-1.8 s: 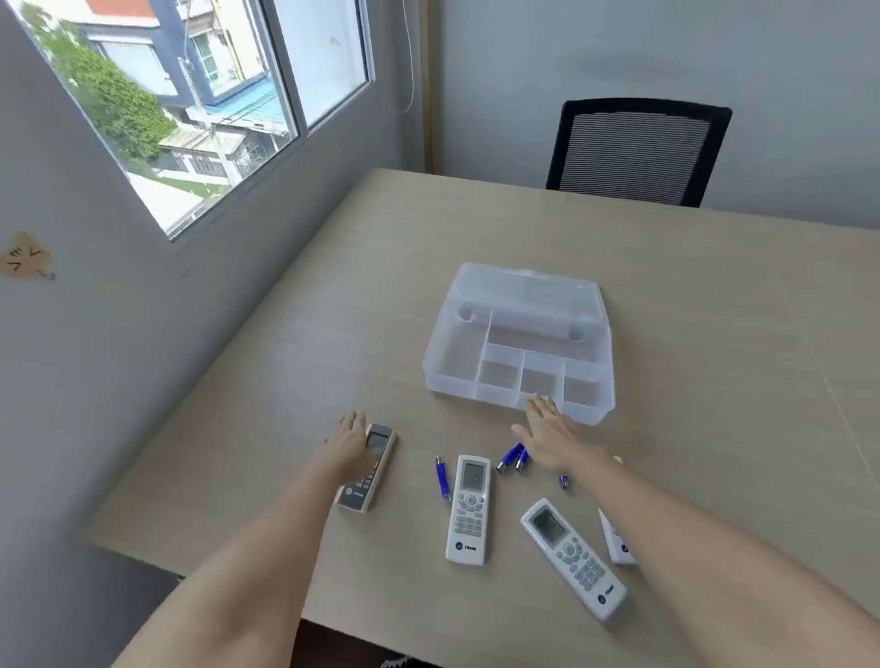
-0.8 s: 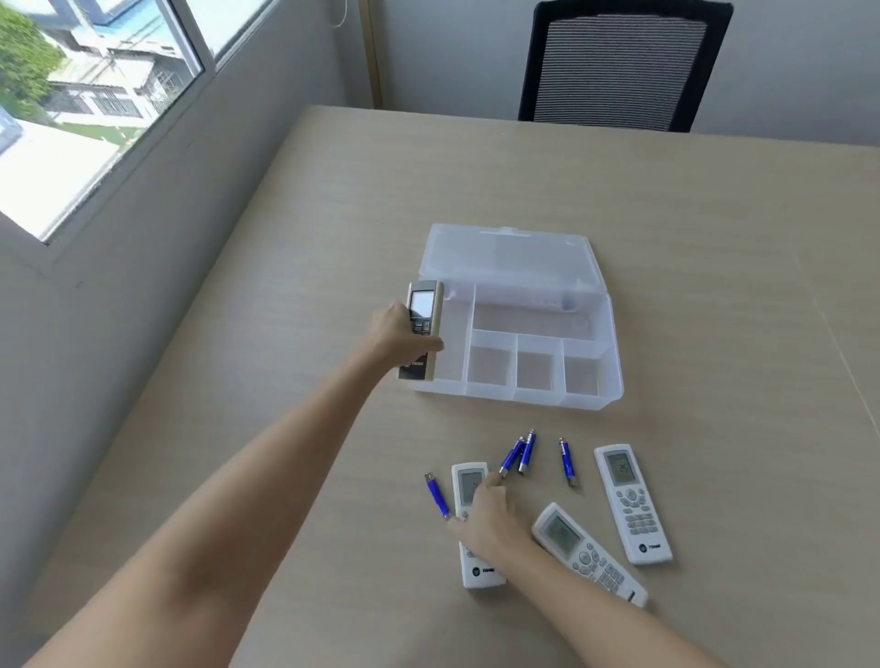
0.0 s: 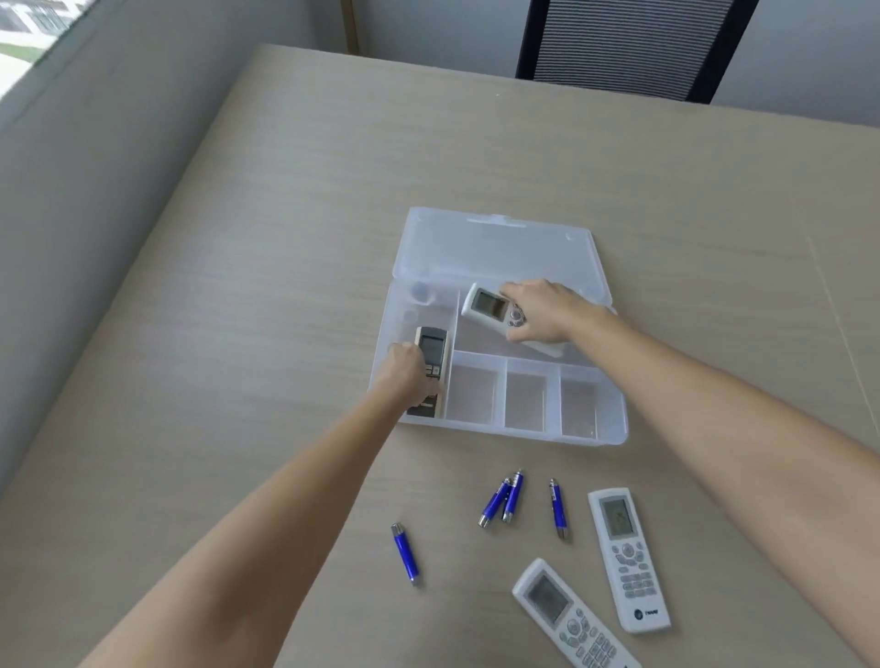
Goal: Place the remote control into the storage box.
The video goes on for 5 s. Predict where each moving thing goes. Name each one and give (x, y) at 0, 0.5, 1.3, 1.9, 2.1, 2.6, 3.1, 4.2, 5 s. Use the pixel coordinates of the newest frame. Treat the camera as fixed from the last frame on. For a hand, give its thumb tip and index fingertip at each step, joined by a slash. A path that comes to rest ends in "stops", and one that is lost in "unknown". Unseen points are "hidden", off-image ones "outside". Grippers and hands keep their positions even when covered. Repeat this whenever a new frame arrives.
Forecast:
white remote control: (512, 320) (508, 339) (521, 363) (521, 363) hidden hidden hidden hidden hidden
white remote control: (576, 625) (576, 625) (576, 625) (527, 553) (516, 376) (513, 336) (510, 340) hidden hidden
white remote control: (628, 558) (628, 558) (628, 558) (634, 550) (694, 502) (669, 332) (573, 305) (506, 336) (512, 336)
left hand: (441, 384)/(411, 365) (434, 389)/(413, 371) (550, 589)/(568, 547) (492, 589)/(502, 529) (483, 420)/(484, 368) (501, 347)/(494, 320) (467, 330)/(486, 300) (447, 355)/(445, 335) (476, 524)/(468, 531)
right hand: (514, 333)/(517, 310) (517, 349)/(498, 325) (685, 502)/(680, 496) (629, 585)/(656, 578) (686, 530)/(705, 524) (665, 365)/(677, 329) (588, 344)/(589, 302) (539, 351)/(526, 311) (560, 512)/(577, 522)

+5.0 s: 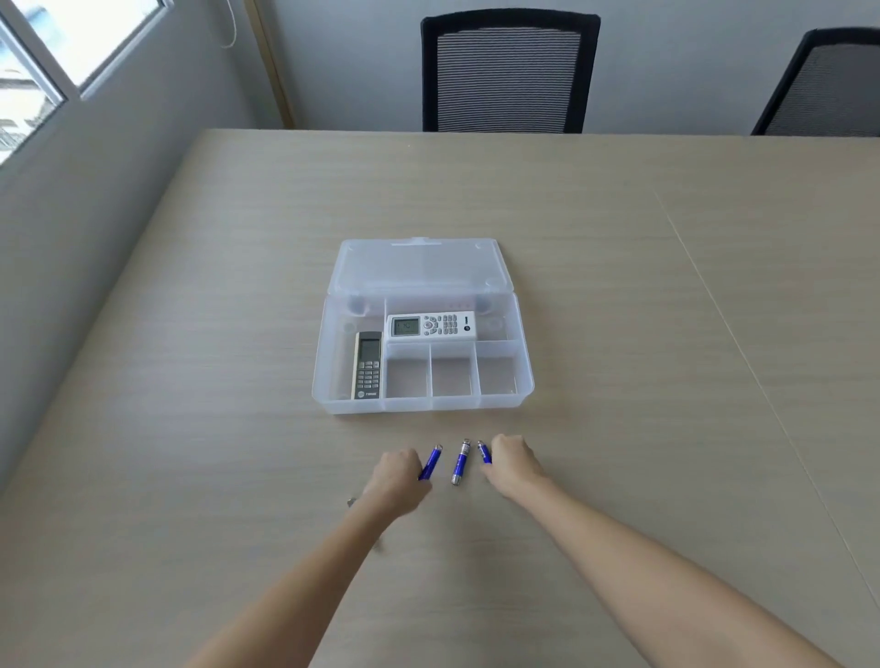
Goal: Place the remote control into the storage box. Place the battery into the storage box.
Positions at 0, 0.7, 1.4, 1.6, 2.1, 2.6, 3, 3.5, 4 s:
blue battery: (364, 525) (364, 525) (362, 526) (362, 526) (361, 527) (418, 398) (499, 360) (499, 365) (500, 370)
blue battery: (430, 464) (463, 351) (493, 372) (488, 373) (488, 380) stops
blue battery: (461, 461) (461, 461) (461, 461) (461, 461) (461, 461) (459, 449) (554, 367) (513, 350) (508, 367)
blue battery: (485, 453) (504, 363) (501, 382) stops
left hand: (418, 483)/(411, 488) (462, 369)/(461, 380) (495, 388)/(482, 390) (488, 382)/(480, 384) (367, 526)/(358, 535) (421, 394)/(409, 400) (503, 368)/(493, 374) (490, 362)/(479, 364) (374, 366)/(334, 345)
right hand: (492, 464)/(501, 464) (509, 369)/(510, 369) (523, 358)/(527, 366) (523, 357)/(526, 365) (523, 354)/(526, 351) (465, 462)/(480, 465) (550, 375)/(554, 389) (514, 360)/(523, 368) (533, 381)/(522, 388)

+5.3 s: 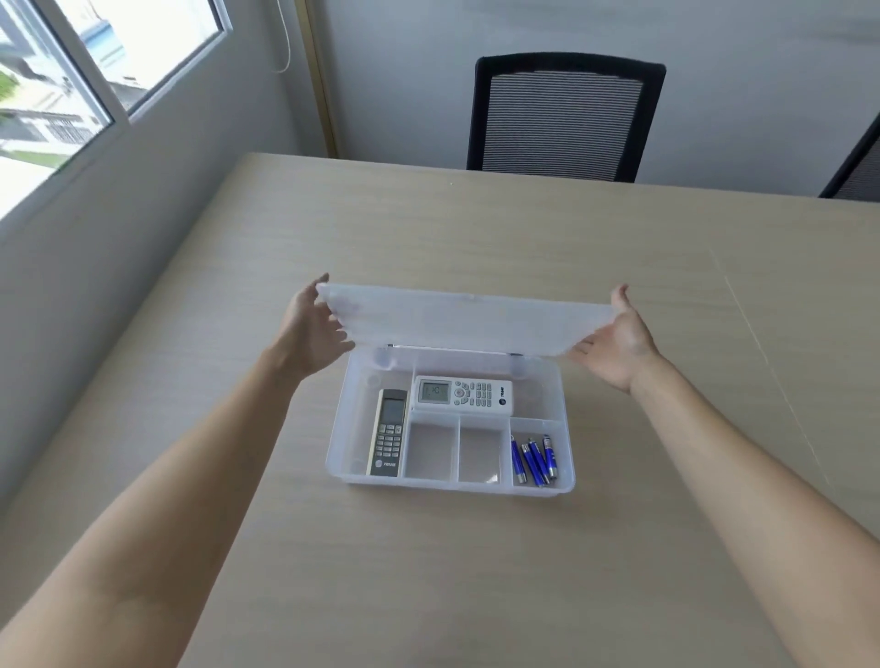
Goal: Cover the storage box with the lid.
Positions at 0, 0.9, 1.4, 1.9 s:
clear plastic storage box lid: (465, 321) (454, 413) stops
left hand: (337, 278)/(361, 299) (401, 469)/(343, 399) (410, 480)/(347, 399) (374, 476)/(332, 411)
right hand: (615, 283)/(570, 314) (499, 483)/(562, 411) (490, 486)/(558, 408) (505, 491)/(571, 420)

